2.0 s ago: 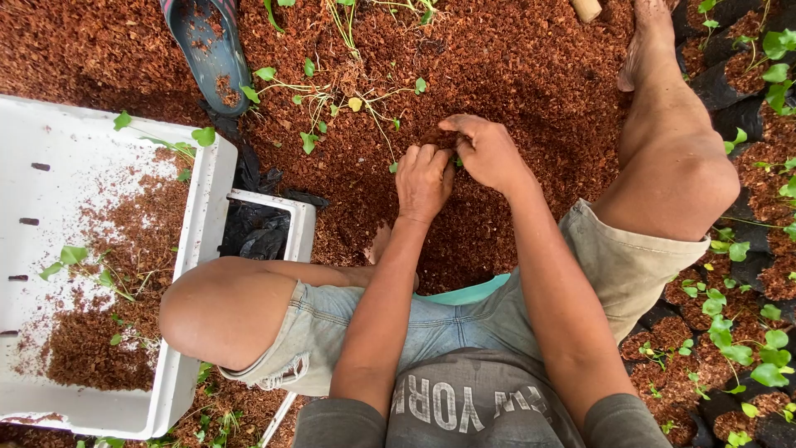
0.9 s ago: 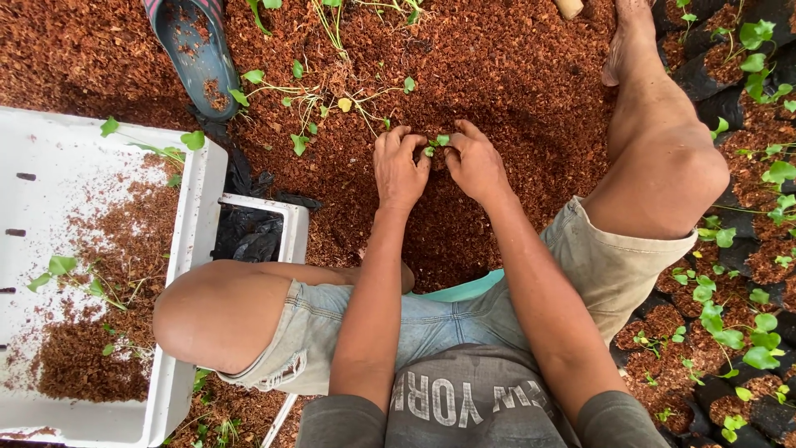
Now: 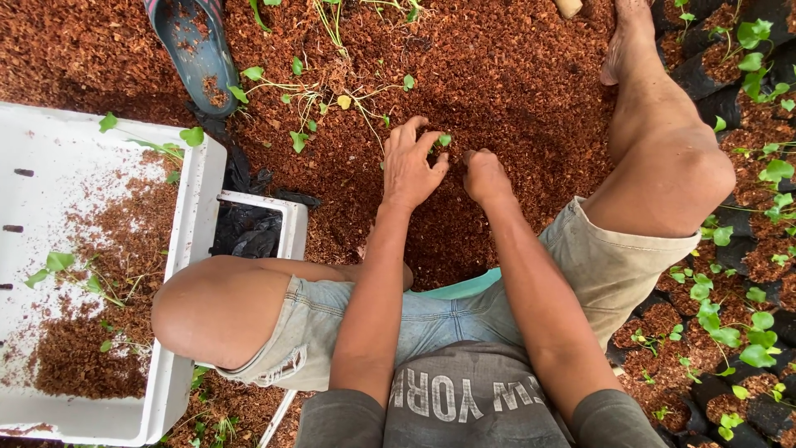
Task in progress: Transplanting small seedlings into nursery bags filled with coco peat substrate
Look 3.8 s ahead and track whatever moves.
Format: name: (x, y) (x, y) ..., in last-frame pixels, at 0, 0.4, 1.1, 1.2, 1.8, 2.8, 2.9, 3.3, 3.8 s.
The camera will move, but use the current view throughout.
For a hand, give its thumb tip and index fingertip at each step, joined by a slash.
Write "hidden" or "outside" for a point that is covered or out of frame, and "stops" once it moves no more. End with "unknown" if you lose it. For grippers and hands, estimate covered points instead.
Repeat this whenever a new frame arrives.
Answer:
left hand: (439, 158)/(441, 139) (431, 152)/(428, 144) (426, 169)/(407, 126) (422, 166)/(406, 123) (423, 152)/(419, 113) (436, 159)/(431, 152) (437, 161)/(432, 153) (438, 155)/(436, 145) (420, 152)/(419, 146)
right hand: (469, 181)/(463, 168) (455, 147)/(450, 135) (467, 150)/(461, 121) (461, 166)/(458, 124) (436, 167)/(456, 155) (449, 136)/(436, 125) (445, 136)/(429, 126) (453, 152)/(444, 140) (451, 155)/(448, 144)

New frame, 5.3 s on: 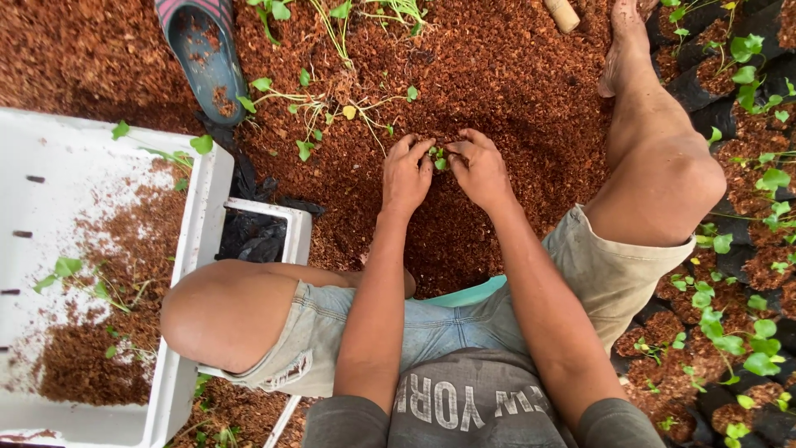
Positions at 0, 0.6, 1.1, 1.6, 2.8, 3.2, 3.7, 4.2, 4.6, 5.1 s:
filled black nursery bag with seedling: (439, 156) (443, 159) (519, 122) outside (694, 200) (691, 204) (701, 194) (693, 199) stops
left hand: (424, 161)/(434, 141) (438, 150)/(416, 109) (453, 128)/(444, 93) (502, 151)/(508, 124) (479, 164)/(489, 151) (480, 169)/(490, 158) (473, 170)/(482, 159) stops
right hand: (453, 159)/(450, 148) (456, 159)/(459, 158) (549, 137)/(532, 142) outside (700, 216)/(689, 216) (680, 229)/(679, 228) (719, 213)/(696, 203) (666, 218)/(674, 217) (665, 215)/(668, 217) (672, 227)/(676, 226)

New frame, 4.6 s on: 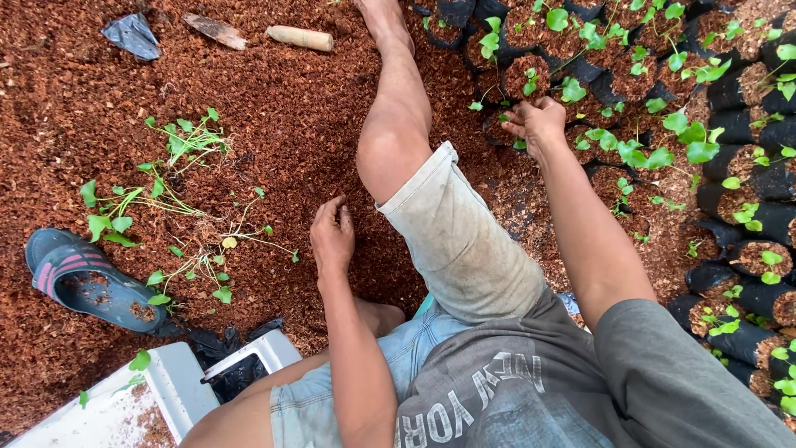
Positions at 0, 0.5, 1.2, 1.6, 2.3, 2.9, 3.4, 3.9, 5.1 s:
filled black nursery bag with seedling: (526, 78) (526, 78) (526, 78) (529, 87) (549, 101) (553, 184) (544, 155) stops
left hand: (340, 210)/(343, 198) (340, 210)/(344, 198) (342, 213)/(344, 201) (344, 211)/(346, 198) (350, 211)/(350, 197) (351, 212)/(353, 201) (353, 214)/(356, 202) stops
right hand: (523, 105)/(531, 102) (532, 112)/(537, 106) (530, 94)/(526, 96) (548, 91)/(548, 94) (568, 110)/(555, 117) (560, 194)/(559, 196) (545, 163)/(540, 165) (504, 190)/(501, 190) (497, 152)/(492, 140)

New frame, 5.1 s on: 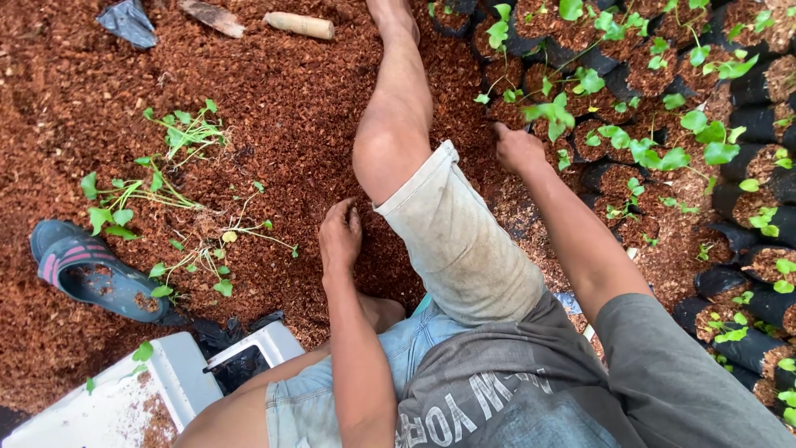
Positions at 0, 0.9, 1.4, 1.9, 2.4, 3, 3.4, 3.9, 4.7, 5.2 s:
left hand: (351, 214)/(354, 202) (336, 208)/(334, 188) (295, 222)/(283, 196) (251, 293)/(239, 259) (274, 402)/(278, 402) (356, 382)/(331, 353) (251, 325)/(228, 328) (249, 323)/(245, 325) (252, 313)/(245, 321) (262, 393)/(254, 413)
right hand: (499, 147)/(494, 133) (510, 181)/(508, 169) (519, 10)/(508, 16) outside (255, 188)/(251, 175) (270, 174)/(258, 156) (258, 179)/(250, 156) (273, 156)/(263, 134) (265, 156)/(251, 135) (262, 172)/(245, 153)

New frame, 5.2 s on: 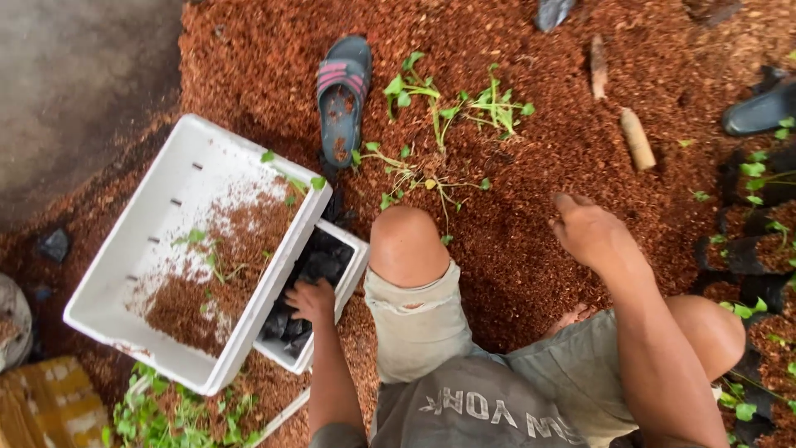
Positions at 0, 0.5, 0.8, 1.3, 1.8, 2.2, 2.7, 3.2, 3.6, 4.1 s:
bunch of crumpled black nursery bags: hidden (326, 254) (329, 253) (352, 186) (454, 87) (419, 100) stops
black plastic nursery bag: hidden hidden hidden hidden hidden hidden (381, 73) (538, 151) (551, 178) (542, 185)
flat folded black nursery bag: hidden hidden hidden hidden hidden hidden hidden (515, 173) (414, 147) (414, 147)
left hand: (320, 278)/(300, 280) (348, 262)/(332, 263) (343, 261)/(332, 265) (352, 196)/(346, 190) (441, 103)/(441, 90) (393, 113)/(389, 94) (383, 82)/(373, 58) (535, 135)/(526, 149) (517, 159)/(525, 151) (535, 192)/(534, 178)
right hand: (554, 225)/(553, 197) (555, 234)/(556, 211) (557, 239)/(554, 212) (559, 227)/(552, 202) (579, 225)/(580, 199) (579, 217)/(581, 194) (576, 215)/(579, 188) (572, 170)/(583, 148) (566, 181)/(564, 180) (564, 175)/(560, 163)

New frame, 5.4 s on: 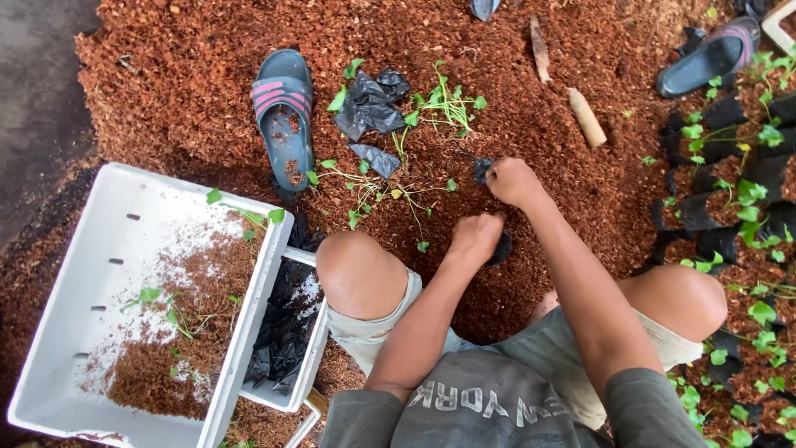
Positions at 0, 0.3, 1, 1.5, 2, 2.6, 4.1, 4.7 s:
black plastic nursery bag: (498, 245) (501, 242) (480, 178) (488, 198) (496, 201) (504, 209) stops
small crumpled black nursery bag: (483, 171) (441, 166) (323, 152) stops
left hand: (490, 232)/(494, 229) (493, 229)/(500, 219) (463, 177)/(466, 162) (477, 194)/(481, 188) (489, 207)/(494, 191) (495, 221)/(506, 203) (503, 219)/(505, 202) (505, 219)/(499, 196)
right hand: (488, 181)/(491, 187) (433, 162)/(419, 159) (485, 237)/(483, 217) (515, 203)/(517, 191) (509, 217)/(496, 211) (513, 229)/(505, 226) (507, 203)/(518, 187) (498, 247)/(514, 218)

